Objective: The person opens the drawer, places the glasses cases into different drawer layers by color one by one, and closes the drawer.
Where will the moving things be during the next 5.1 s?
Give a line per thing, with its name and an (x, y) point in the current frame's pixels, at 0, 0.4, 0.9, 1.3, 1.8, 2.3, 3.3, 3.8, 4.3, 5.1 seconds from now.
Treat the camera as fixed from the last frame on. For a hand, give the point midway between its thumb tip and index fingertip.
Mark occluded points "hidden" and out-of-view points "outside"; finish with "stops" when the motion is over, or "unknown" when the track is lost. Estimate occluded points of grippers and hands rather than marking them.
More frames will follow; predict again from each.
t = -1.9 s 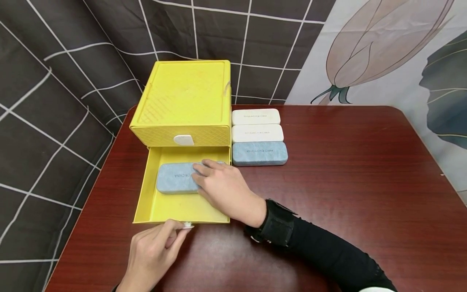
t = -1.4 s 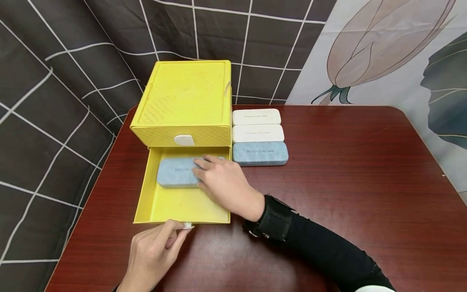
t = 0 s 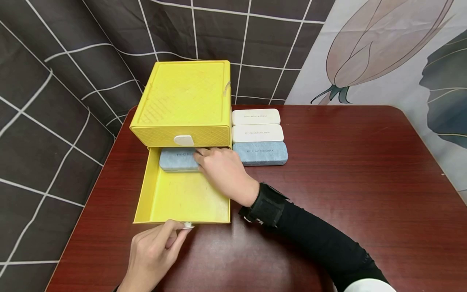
right hand: (197, 162) (197, 162) (204, 166) (224, 166) (245, 157) (255, 156) (257, 157) (257, 162) stops

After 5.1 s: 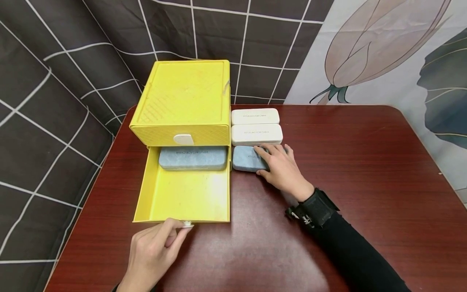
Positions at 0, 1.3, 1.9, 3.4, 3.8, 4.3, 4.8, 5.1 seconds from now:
blue glasses case: (261, 159) (263, 161) (265, 163) (249, 171) (240, 173) (228, 173) (209, 176) (197, 180)
right hand: (259, 160) (264, 164) (265, 167) (248, 175) (236, 178) (225, 177) (208, 180) (197, 183)

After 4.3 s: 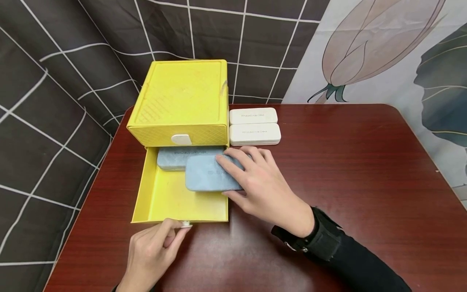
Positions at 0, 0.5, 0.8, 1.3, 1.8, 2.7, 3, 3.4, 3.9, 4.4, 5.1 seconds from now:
blue glasses case: (226, 173) (206, 175) (195, 180) (185, 183) (179, 184) (185, 190) (187, 191) (188, 187) (189, 188) (190, 185) (190, 185)
right hand: (223, 177) (206, 179) (195, 183) (185, 187) (179, 189) (182, 195) (183, 194) (184, 192) (184, 193) (184, 187) (233, 166)

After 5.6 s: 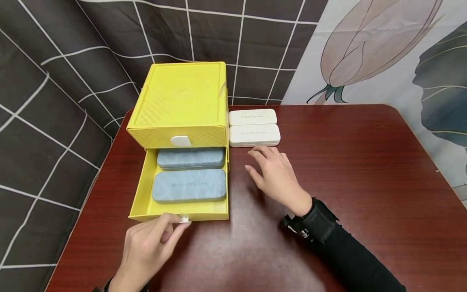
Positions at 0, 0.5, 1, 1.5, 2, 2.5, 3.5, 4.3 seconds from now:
yellow drawer with white handle: (182, 187) (182, 184) (183, 180) (184, 177) (185, 175) (185, 173) (186, 167) (186, 162)
left hand: (187, 226) (186, 220) (186, 211) (187, 204) (190, 196) (190, 190) (191, 179) (192, 170)
right hand: (250, 160) (253, 154) (254, 151) stops

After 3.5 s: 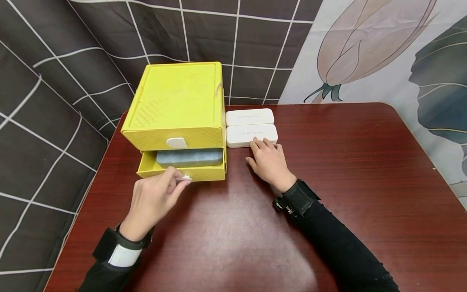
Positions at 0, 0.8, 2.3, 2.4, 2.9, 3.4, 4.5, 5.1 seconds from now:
yellow drawer with white handle: (182, 169) (183, 164) (184, 157) stops
left hand: (187, 181) (188, 172) (189, 161) (190, 161) (190, 160) (189, 159) (192, 174) (197, 176)

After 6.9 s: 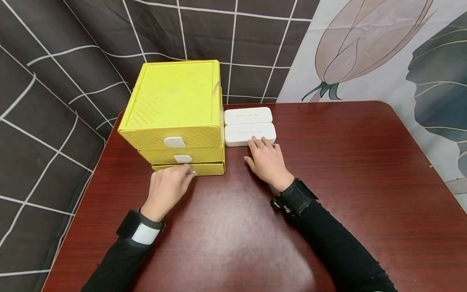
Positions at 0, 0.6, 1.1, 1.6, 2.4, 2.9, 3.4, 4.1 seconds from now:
yellow drawer with white handle: (189, 170) (189, 171) (188, 172) (188, 174) (188, 176) (187, 178) (188, 180) (187, 183)
left hand: (195, 175) (195, 178) (194, 181) (194, 185) (195, 191) (195, 195) (194, 199) (195, 207)

